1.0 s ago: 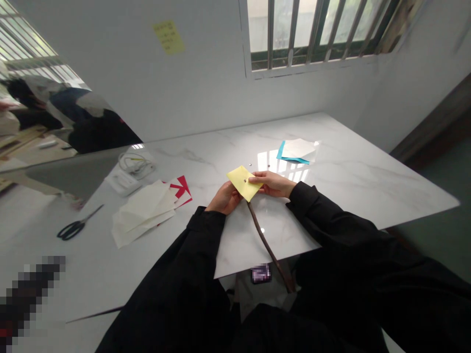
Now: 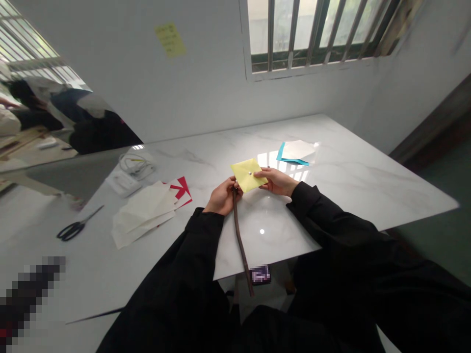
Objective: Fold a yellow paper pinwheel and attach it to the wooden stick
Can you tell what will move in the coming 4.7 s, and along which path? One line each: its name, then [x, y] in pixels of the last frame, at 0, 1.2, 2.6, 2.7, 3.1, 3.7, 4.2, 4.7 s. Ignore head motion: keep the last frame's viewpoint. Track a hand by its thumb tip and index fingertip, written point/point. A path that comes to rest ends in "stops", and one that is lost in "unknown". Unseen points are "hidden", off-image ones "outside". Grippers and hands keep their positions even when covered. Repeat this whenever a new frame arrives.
yellow folded paper: [249, 175] [246, 181] [243, 183] stops
right hand: [252, 176]/[250, 174] [249, 181]/[250, 177] [245, 181]/[244, 183] stops

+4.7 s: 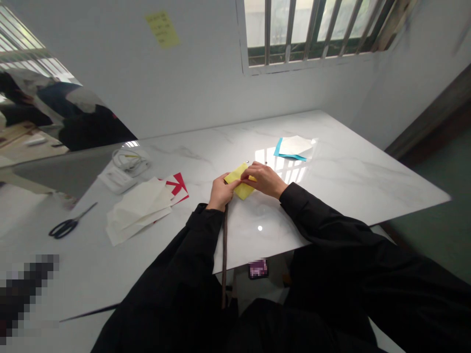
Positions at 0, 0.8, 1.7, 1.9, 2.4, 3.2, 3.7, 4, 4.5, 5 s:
yellow folded paper: [240, 180] [233, 174] [239, 175] [241, 174] [248, 167] [248, 173] [247, 172] [241, 176] [236, 171] [226, 155]
wooden stick: [224, 242] [232, 235] [230, 238] [229, 238] [226, 239] [224, 242] [223, 242] [229, 242] [232, 231] [231, 225]
left hand: [244, 180]/[237, 178] [230, 171]/[225, 174] [232, 172]/[228, 174] [233, 174]/[230, 173] [236, 180]/[235, 172] [245, 183]/[241, 178] [242, 174]/[238, 178] [228, 169]/[230, 174] [223, 165]/[221, 173] [228, 166]/[220, 172]
right hand: [242, 180]/[242, 183] [265, 168]/[260, 168] [247, 168]/[246, 170] [249, 162]/[255, 175] [252, 154]/[256, 168] [247, 163]/[248, 165] [249, 167]/[248, 165] [250, 177]/[246, 169] [248, 182]/[244, 173] [242, 168]/[244, 171]

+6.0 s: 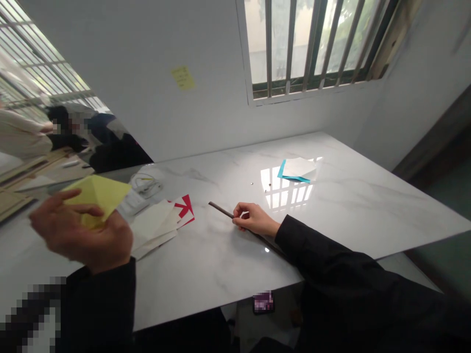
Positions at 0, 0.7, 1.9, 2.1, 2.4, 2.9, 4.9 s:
wooden stick: [244, 223] [250, 228] [241, 247] [241, 251] [240, 251] [239, 249] hidden
white creased paper: [300, 168] [300, 168] [302, 168] [300, 168] [301, 169] [303, 156] [234, 197]
right hand: [233, 223]/[237, 219] [237, 211]/[239, 209] [292, 175]/[298, 167] [293, 175]/[297, 171] [296, 174]/[299, 171] [303, 159]/[304, 162] [246, 198]/[246, 191]

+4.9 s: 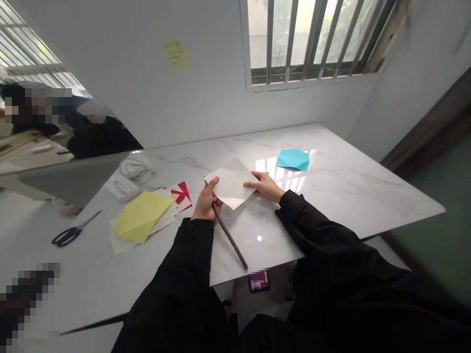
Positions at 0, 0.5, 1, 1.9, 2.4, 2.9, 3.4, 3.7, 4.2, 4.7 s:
white creased paper: [233, 182] [235, 180] [233, 182] [229, 186] [233, 185] [236, 189] stops
right hand: [243, 185]/[243, 178] [243, 182]/[243, 178] [244, 184]/[242, 182] [245, 183]/[238, 169] [241, 185]/[240, 184] [238, 190]/[236, 185] [236, 191]/[236, 186] stops

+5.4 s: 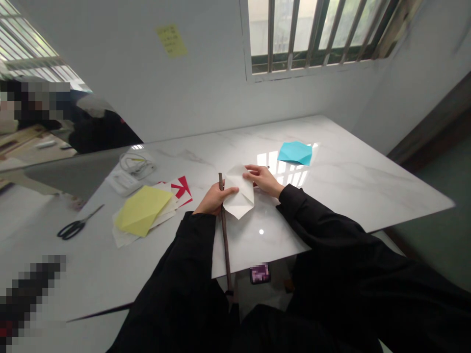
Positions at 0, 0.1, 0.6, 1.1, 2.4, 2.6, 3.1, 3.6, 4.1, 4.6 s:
right hand: [241, 175]/[239, 171] [241, 176]/[238, 170] [239, 174]/[236, 175] [238, 182]/[242, 174] [237, 185]/[238, 177] [237, 185]/[238, 177] [236, 186]/[237, 177] [237, 187]/[236, 179] [239, 179]/[237, 170] [239, 175]/[239, 179]

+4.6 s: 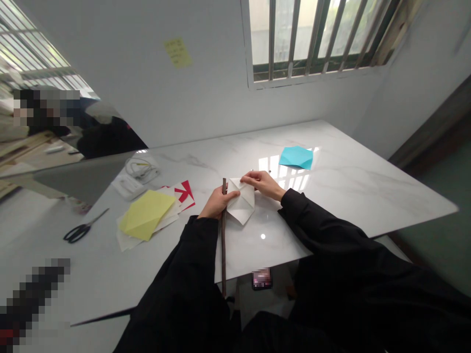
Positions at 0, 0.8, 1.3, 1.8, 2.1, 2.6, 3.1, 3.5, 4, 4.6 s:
white creased paper: [241, 199] [244, 193] [247, 191] [243, 188] [239, 188] [240, 190] [241, 191] [239, 189] [245, 189] [249, 195]
left hand: [243, 193]/[240, 188] [239, 186]/[231, 182] [229, 184]/[227, 178] [244, 186]/[237, 177] [238, 186]/[233, 178] [241, 186]/[237, 181] [243, 187]/[238, 183] [241, 186]/[236, 182] [241, 188]/[222, 170] [240, 200]/[239, 187]
right hand: [241, 180]/[241, 184] [243, 185]/[243, 173] [246, 178]/[247, 169] [246, 168]/[245, 167] [242, 181]/[243, 186] [240, 189]/[243, 189] [239, 189]/[243, 190] [241, 182]/[244, 189] [245, 184]/[247, 183] [256, 192]/[254, 190]

